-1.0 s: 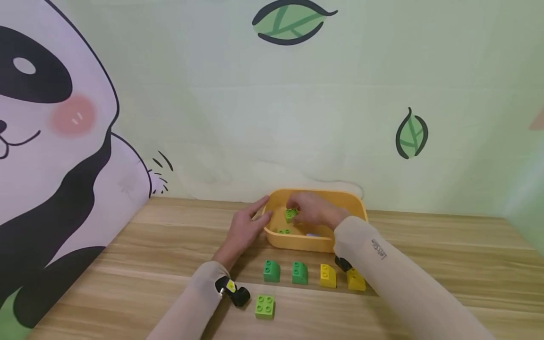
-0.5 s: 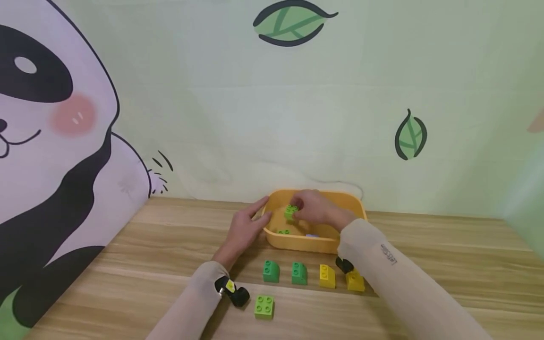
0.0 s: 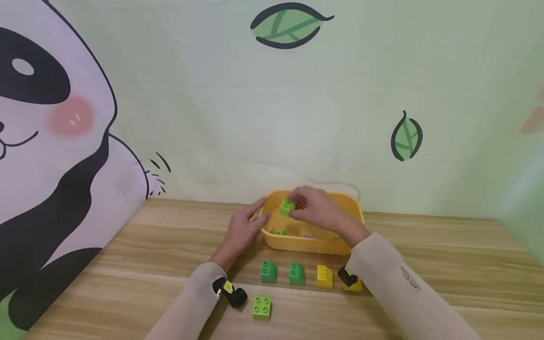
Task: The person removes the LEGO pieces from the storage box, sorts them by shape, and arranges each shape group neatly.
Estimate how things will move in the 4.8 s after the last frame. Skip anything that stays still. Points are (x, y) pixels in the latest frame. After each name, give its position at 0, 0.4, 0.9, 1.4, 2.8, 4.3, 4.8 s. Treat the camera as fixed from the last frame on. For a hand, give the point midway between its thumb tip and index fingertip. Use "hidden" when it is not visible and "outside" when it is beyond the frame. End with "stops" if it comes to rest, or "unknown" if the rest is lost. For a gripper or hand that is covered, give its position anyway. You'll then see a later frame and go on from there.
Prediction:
lime green square brick: (287, 208) (288, 216) (293, 232) (294, 240) (289, 272) (293, 300) (294, 304)
right hand: (283, 205) (285, 213) (289, 227) (290, 235) (285, 264) (288, 291) (290, 294)

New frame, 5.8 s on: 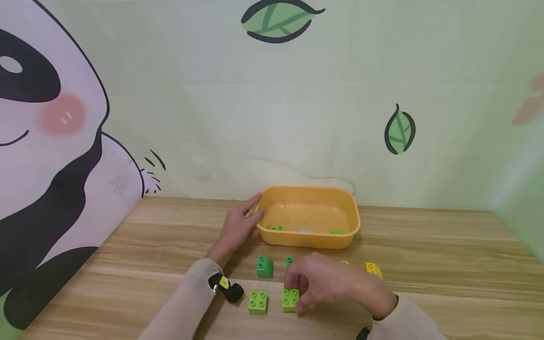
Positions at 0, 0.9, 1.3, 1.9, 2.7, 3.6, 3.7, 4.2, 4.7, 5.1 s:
lime green square brick: (277, 229) (277, 229) (277, 229) (277, 229) (277, 229) (277, 229) (278, 228) (279, 226) (281, 224) (285, 218)
right hand: (287, 291) (288, 292) (288, 280) (289, 236) (281, 218) (277, 222) (276, 222) (276, 222) (278, 219) (282, 213)

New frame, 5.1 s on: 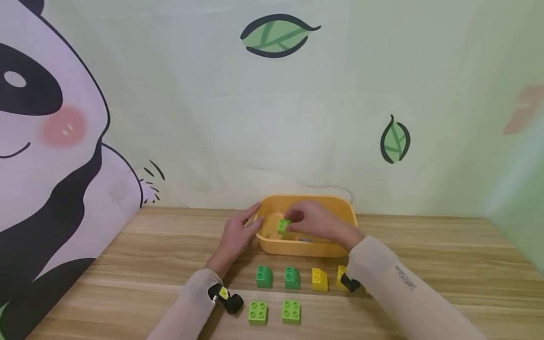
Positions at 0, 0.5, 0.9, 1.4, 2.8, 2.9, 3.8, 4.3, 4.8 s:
lime green square brick: (284, 227) (291, 225) (299, 236) (311, 254) (322, 290) (322, 291) (322, 307) stops
right hand: (280, 221) (288, 221) (297, 231) (306, 248) (315, 280) (316, 282) (315, 297) stops

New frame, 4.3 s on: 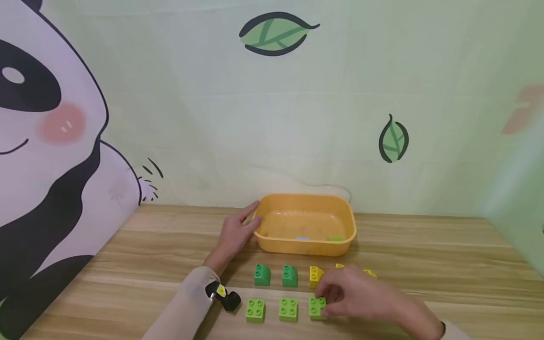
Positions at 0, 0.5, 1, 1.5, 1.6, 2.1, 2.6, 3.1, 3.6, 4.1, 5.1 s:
right hand: (311, 297) (310, 298) (310, 294) (313, 270) (313, 263) (310, 235) (303, 223) (299, 224) (296, 229) stops

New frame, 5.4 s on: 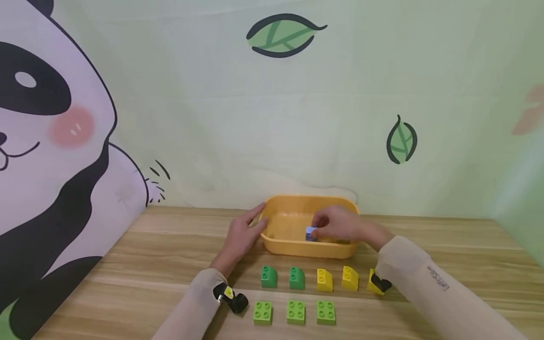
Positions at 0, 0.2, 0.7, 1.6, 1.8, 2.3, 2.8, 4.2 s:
light blue square brick: (311, 233) (317, 228) (327, 228) (344, 247) (346, 254) (350, 273) (354, 297) (356, 316)
right hand: (305, 228) (310, 224) (319, 225) (330, 243) (332, 249) (337, 268) (338, 290) (339, 307)

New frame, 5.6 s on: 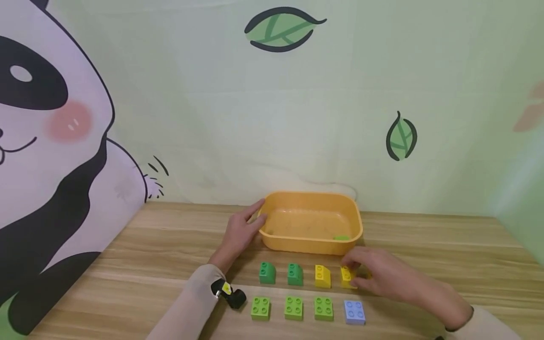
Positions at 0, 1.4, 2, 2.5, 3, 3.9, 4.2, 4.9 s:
lime green brick: (341, 238) (341, 238) (341, 238) (341, 238) (337, 236) (338, 221) (342, 216) (354, 230)
right hand: (334, 269) (345, 245) (332, 224) (328, 231) (326, 231) (323, 216) (329, 214) (342, 226)

